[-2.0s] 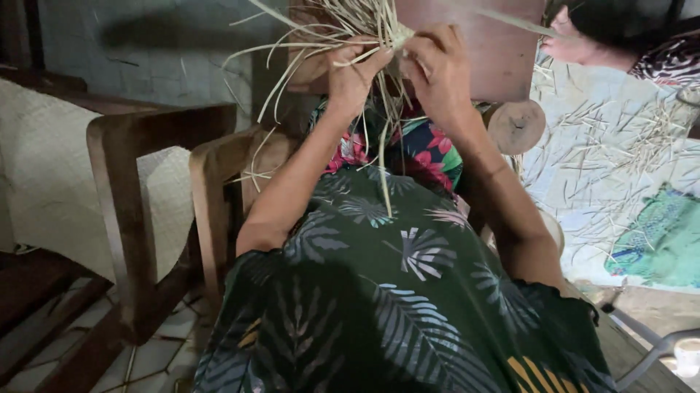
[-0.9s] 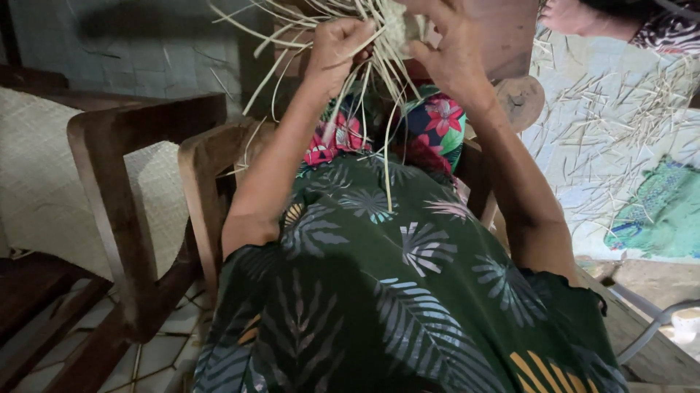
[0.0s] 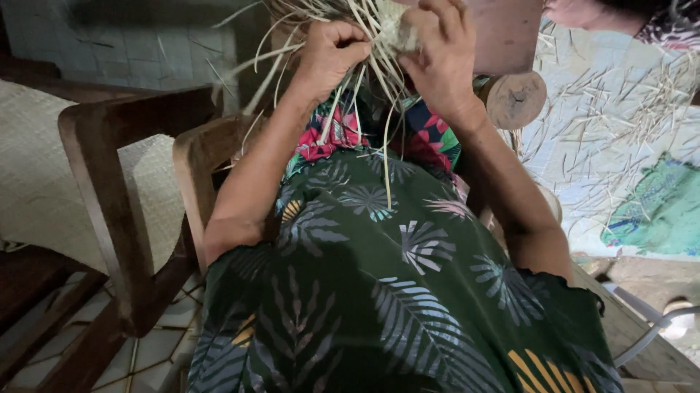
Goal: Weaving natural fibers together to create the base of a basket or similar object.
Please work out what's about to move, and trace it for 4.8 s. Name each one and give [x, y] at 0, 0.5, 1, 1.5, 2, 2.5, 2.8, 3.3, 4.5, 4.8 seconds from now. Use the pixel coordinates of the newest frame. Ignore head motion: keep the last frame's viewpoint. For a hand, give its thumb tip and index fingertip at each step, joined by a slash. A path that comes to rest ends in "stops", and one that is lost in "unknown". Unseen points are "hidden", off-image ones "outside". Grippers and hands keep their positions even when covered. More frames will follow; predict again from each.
partly woven straw basket with loose strands: [387, 27] [370, 26] [367, 26] [369, 28] [378, 28] [379, 31] [380, 31] [384, 32] [386, 19] [383, 16]
left hand: [372, 44]/[367, 53] [377, 41]/[383, 43] [375, 37]/[381, 36] [380, 41]/[380, 37] [371, 32]/[377, 30] [378, 40]/[358, 49] [378, 32]/[349, 48] [374, 32]/[353, 52] [380, 27]/[369, 20] [381, 29]/[375, 26]
right hand: [405, 45]/[409, 19] [370, 30]/[379, 38] [366, 18]/[371, 38] [374, 10]/[373, 29] [379, 36]/[381, 43] [376, 14]/[382, 33] [380, 16]/[376, 15] [398, 59]/[395, 74] [400, 35]/[395, 24] [395, 27]/[382, 22]

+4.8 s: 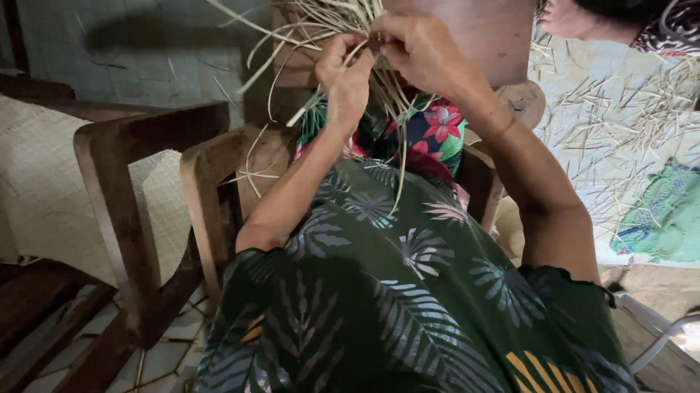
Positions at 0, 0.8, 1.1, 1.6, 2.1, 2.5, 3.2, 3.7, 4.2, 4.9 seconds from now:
partly woven straw basket with loose strands: [376, 33] [390, 41] [391, 44] [382, 44] [368, 35] [376, 36] [381, 45] [377, 43] [380, 48] [385, 54]
left hand: [375, 45]/[369, 42] [376, 40]/[375, 52] [370, 53]/[366, 60] [376, 60]/[377, 63] [379, 52]/[357, 69] [363, 34]/[351, 46] [376, 53]/[381, 56] [380, 52]/[380, 61] [383, 60]/[378, 67] [374, 56]/[372, 67]
right hand: [388, 43]/[375, 39] [406, 64]/[412, 21] [402, 64]/[411, 23] [377, 53]/[381, 58] [380, 50]/[377, 47] [365, 48]/[392, 54] [380, 52]/[378, 50] [387, 45]/[385, 49] [373, 49]/[381, 47] [385, 80]/[406, 99]

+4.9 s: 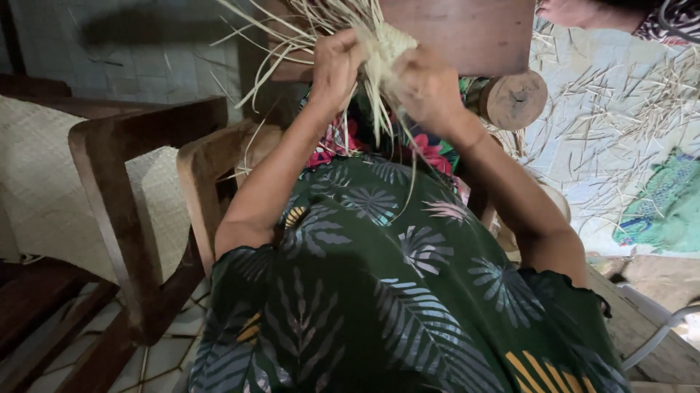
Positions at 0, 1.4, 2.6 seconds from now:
partly woven straw basket with loose strands: [382, 46] [373, 22] [387, 40]
left hand: [370, 49]/[369, 59] [373, 34]/[372, 33] [368, 49]/[364, 56]
right hand: [382, 73]/[404, 92] [381, 36]/[370, 35] [409, 46]/[411, 26]

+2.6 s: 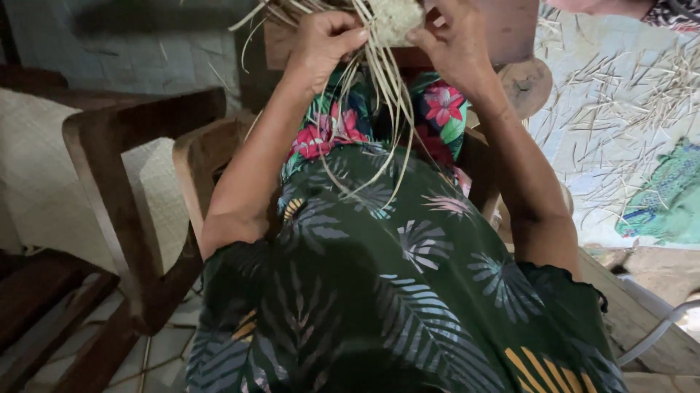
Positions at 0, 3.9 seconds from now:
partly woven straw basket with loose strands: [387, 22] [383, 45]
right hand: [410, 28]/[412, 6] [398, 61]/[392, 71]

